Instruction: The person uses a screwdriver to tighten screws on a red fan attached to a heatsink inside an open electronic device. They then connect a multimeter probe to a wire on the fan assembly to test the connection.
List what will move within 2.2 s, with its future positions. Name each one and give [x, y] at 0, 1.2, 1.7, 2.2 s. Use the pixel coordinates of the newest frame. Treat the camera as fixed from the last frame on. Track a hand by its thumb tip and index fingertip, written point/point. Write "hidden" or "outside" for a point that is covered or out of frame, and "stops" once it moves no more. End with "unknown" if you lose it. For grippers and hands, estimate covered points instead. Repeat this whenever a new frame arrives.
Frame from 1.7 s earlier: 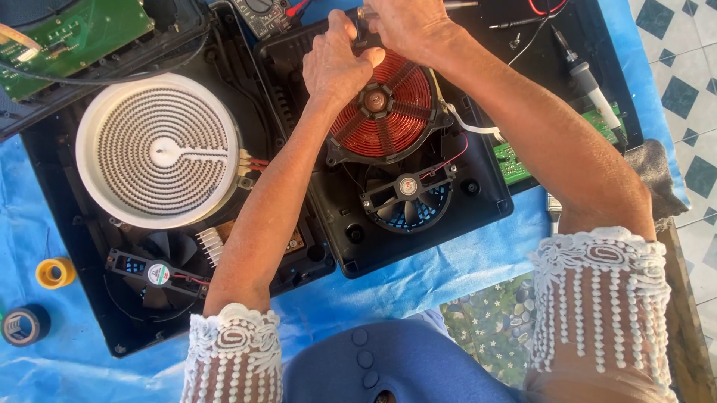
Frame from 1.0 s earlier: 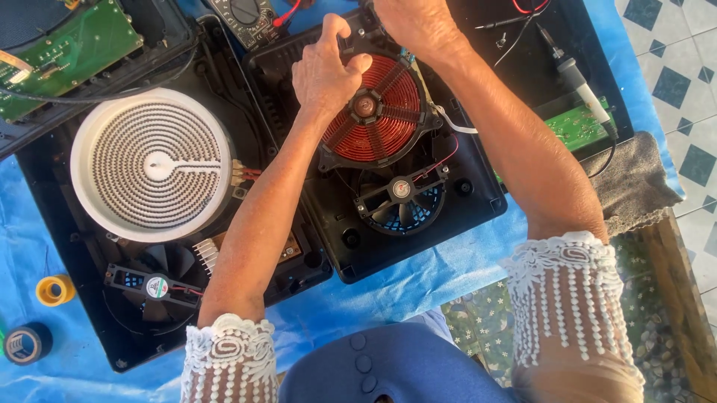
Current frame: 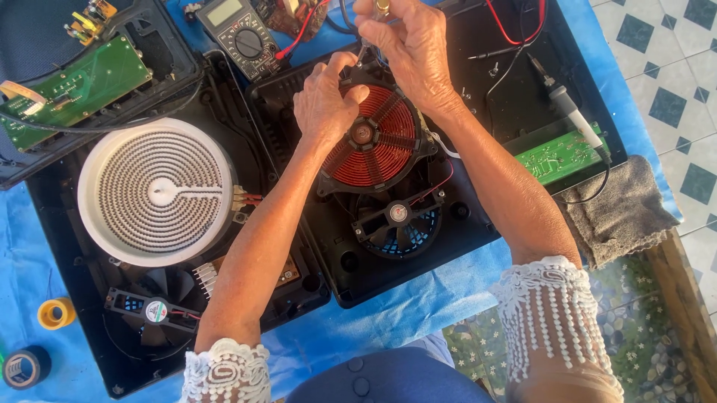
clear-handled screwdriver with brass cap: [373, 25] [357, 33] [360, 30] [363, 25]
right hand: [357, 26]/[357, 13] [357, 19]/[354, 23] [355, 1]/[355, 13] [346, 6]/[360, 15]

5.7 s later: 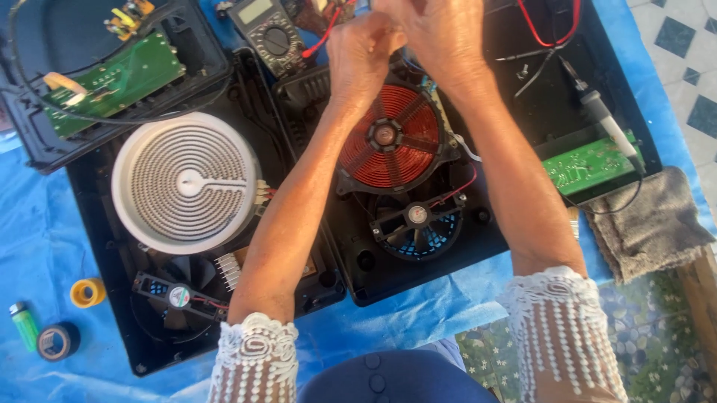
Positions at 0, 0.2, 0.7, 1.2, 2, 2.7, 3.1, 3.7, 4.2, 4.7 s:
clear-handled screwdriver with brass cap: hidden hidden outside outside outside [394, 7] [396, 9] [390, 21] [389, 0] outside
left hand: [402, 36]/[395, 38] [395, 34]/[392, 25] [387, 34]/[396, 17] [401, 30]/[389, 27] [394, 36]/[394, 23] [385, 53]/[387, 61] [388, 56]/[388, 63] [389, 50]/[389, 61] [395, 41]/[395, 30] [393, 34]/[393, 31]
right hand: outside/[402, 10] [399, 15]/outside outside outside outside [388, 14]/outside [384, 17]/[387, 8] [387, 8]/[387, 9] [386, 8]/outside outside

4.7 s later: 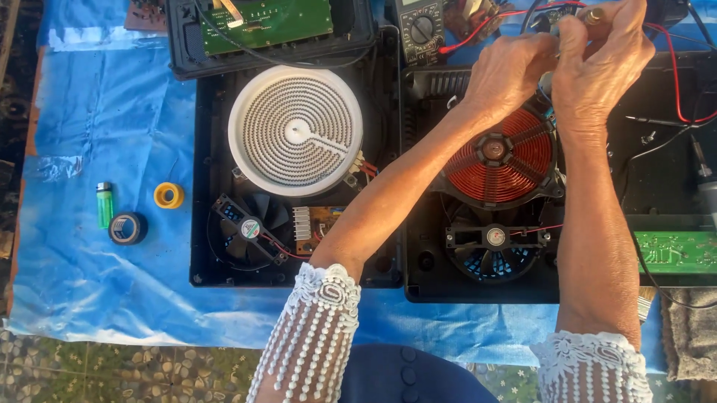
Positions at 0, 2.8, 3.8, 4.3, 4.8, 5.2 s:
clear-handled screwdriver with brass cap: [580, 28] [668, 175] [623, 172] [652, 176] [672, 199] [626, 193]
left hand: [556, 62]/[556, 60] [484, 209]/[503, 166] [531, 203]/[552, 174] [567, 196]/[564, 189] [565, 202]/[573, 192] [547, 203]/[572, 180]
right hand: [571, 17]/[586, 17] [692, 133]/[656, 139] [620, 180]/[624, 170] [637, 180]/[644, 182] [625, 198]/[631, 192] [592, 197]/[597, 196]

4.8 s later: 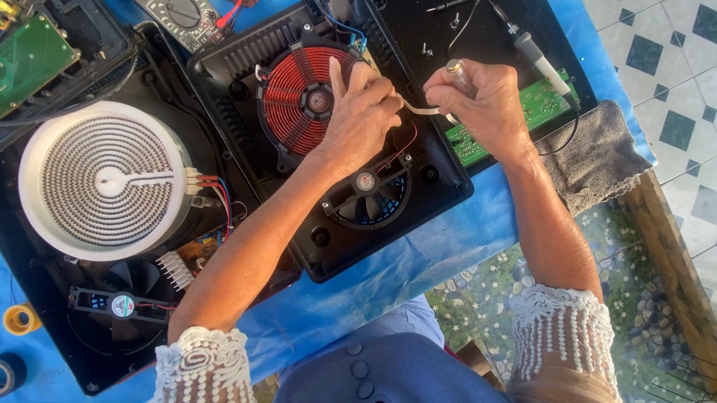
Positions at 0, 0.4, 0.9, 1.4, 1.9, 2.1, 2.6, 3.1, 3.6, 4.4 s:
clear-handled screwdriver with brass cap: [459, 77] [428, 90] [412, 99] [405, 104] [400, 109] [402, 107] [440, 48] [450, 49] [446, 5] [477, 17]
left hand: [398, 120]/[399, 108] [383, 130]/[389, 99] [387, 128]/[389, 98] stops
right hand: [428, 95]/[429, 87] [407, 107]/[409, 104] [402, 114]/[404, 113] [397, 112]/[404, 111] [401, 115]/[403, 112] [400, 114]/[403, 110] [440, 53]/[449, 52] [444, 59]/[448, 56] [438, 11]/[431, 4] [457, 26]/[463, 15]

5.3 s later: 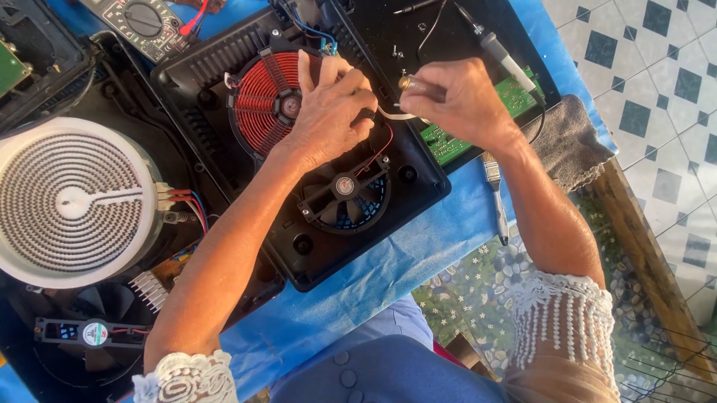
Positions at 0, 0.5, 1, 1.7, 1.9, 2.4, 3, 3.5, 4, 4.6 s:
clear-handled screwdriver with brass cap: [423, 90] [391, 98] [385, 93] [384, 91] [384, 92] [382, 97] [387, 87] stops
right hand: [404, 96]/[414, 102] [379, 114]/[385, 107] [379, 112]/[382, 105] [375, 114]/[382, 107] [378, 113]/[384, 109] [380, 107]/[384, 106] [383, 108]/[384, 104] [382, 114]/[381, 108] stops

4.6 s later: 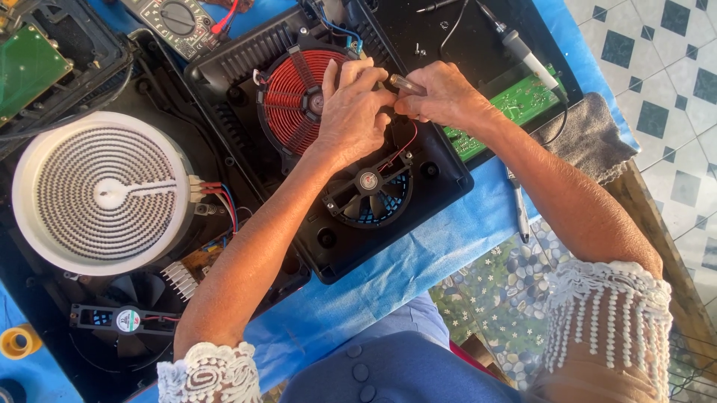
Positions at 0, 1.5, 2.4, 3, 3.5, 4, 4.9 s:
clear-handled screwdriver with brass cap: [408, 86] [442, 73] [438, 77] [440, 72] [437, 82] [435, 89] [412, 104]
right hand: [400, 109]/[404, 109] [430, 81]/[431, 69] [418, 84]/[444, 35] [423, 72]/[451, 39] [425, 81]/[448, 54] [426, 92]/[437, 71] [411, 109]/[413, 106]

